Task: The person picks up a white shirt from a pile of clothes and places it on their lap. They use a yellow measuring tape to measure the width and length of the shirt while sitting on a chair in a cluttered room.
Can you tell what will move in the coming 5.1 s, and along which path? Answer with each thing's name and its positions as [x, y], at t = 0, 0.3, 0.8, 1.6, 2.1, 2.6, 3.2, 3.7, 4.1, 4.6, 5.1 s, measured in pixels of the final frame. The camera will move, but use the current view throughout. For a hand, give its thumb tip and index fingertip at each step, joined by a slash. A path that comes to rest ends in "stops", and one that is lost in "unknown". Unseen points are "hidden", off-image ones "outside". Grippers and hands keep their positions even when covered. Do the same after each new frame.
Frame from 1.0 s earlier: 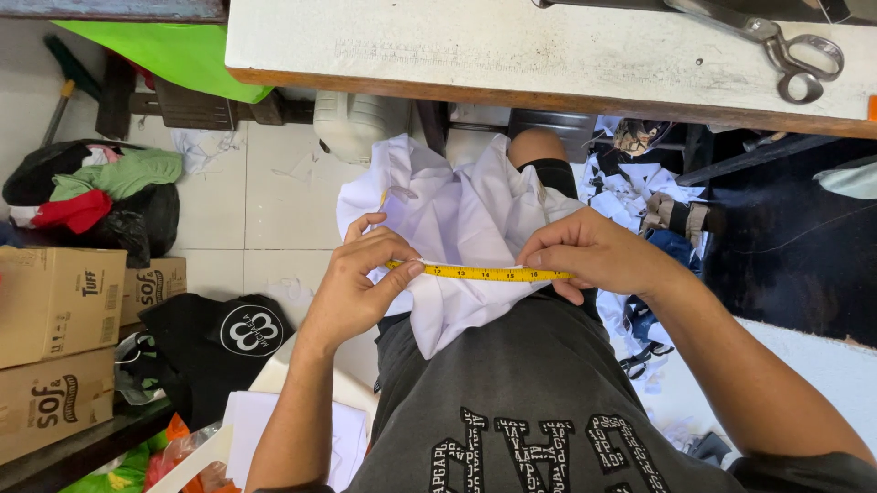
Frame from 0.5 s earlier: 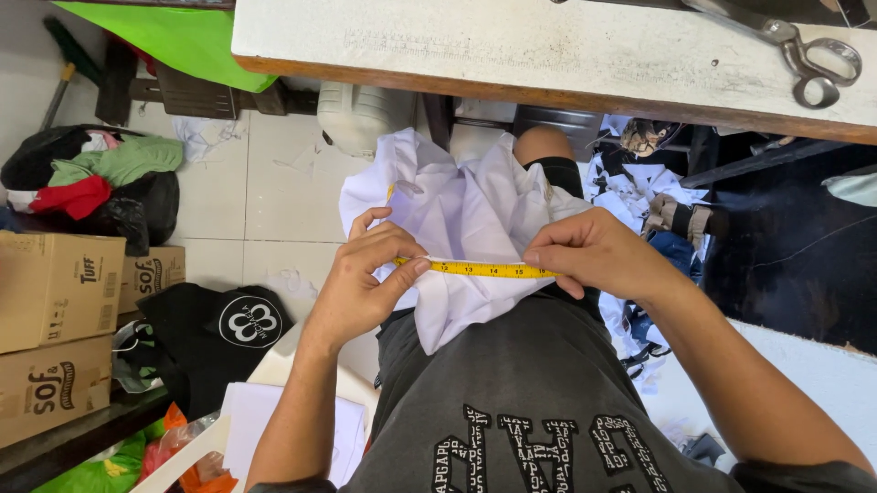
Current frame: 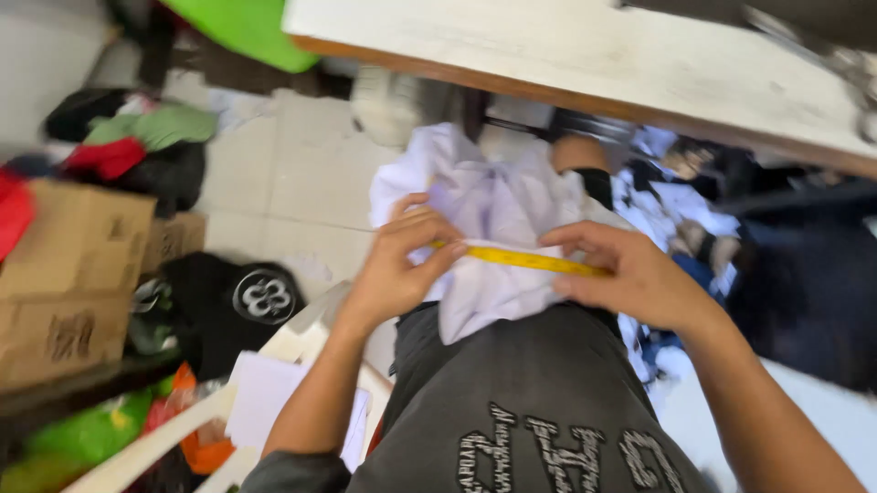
yellow measuring tape: [518, 259] [484, 158] [312, 124] [625, 296] [447, 218] [418, 208] [425, 214] [425, 210] [486, 209] [468, 258] [457, 209]
lavender-tinted white shirt: [486, 226] [514, 207] [320, 314] [299, 369] stops
white shirt: hidden hidden [533, 265] [533, 265] [471, 243] [456, 239] [457, 242] [467, 241] [485, 241] [487, 246] [488, 239]
left hand: [468, 246]/[464, 248] [496, 279]/[403, 175] outside [526, 285]/[521, 293] [399, 191]/[393, 182] [386, 204]/[393, 197] [400, 208]/[396, 200] [393, 199]/[392, 196] [368, 203]/[370, 204] [355, 219]/[358, 216] [332, 244]/[336, 240]
right hand: [559, 283]/[543, 238] [524, 204]/[526, 204] [466, 57]/[431, 19] [729, 307]/[708, 286] [458, 232]/[451, 239] [441, 211]/[437, 222] [454, 217]/[449, 227] [450, 219]/[447, 223] [603, 202]/[592, 205] [588, 275]/[578, 270] [555, 150]/[560, 150]

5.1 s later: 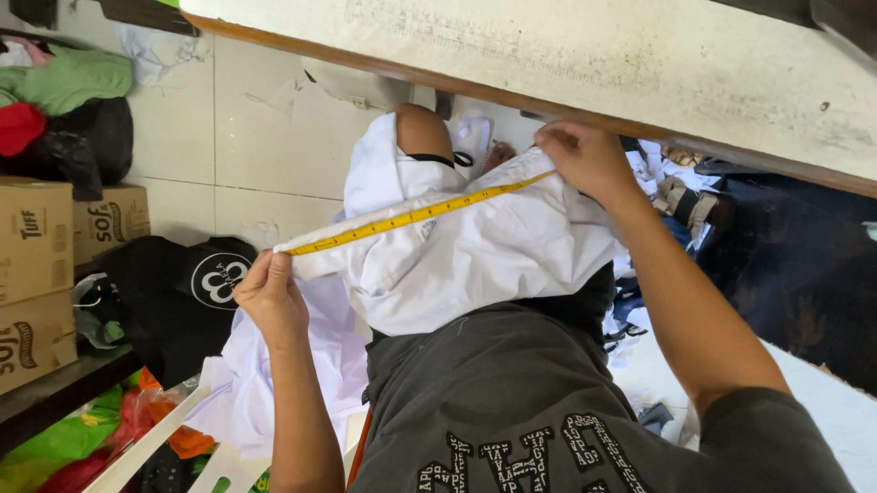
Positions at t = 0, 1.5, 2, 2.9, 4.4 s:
yellow measuring tape: [422, 214] [516, 303] [521, 301] [514, 293] hidden
white shirt: [459, 240] [500, 299] [504, 294] [496, 292] [279, 301]
left hand: [279, 257]/[283, 251] [349, 221]/[347, 223] [343, 228]/[343, 227] [337, 231]/[337, 226] [283, 337]/[207, 274]
right hand: [535, 144]/[540, 139] [660, 347]/[651, 340] [663, 345]/[650, 337] [667, 337]/[653, 329] [281, 268]/[258, 233]

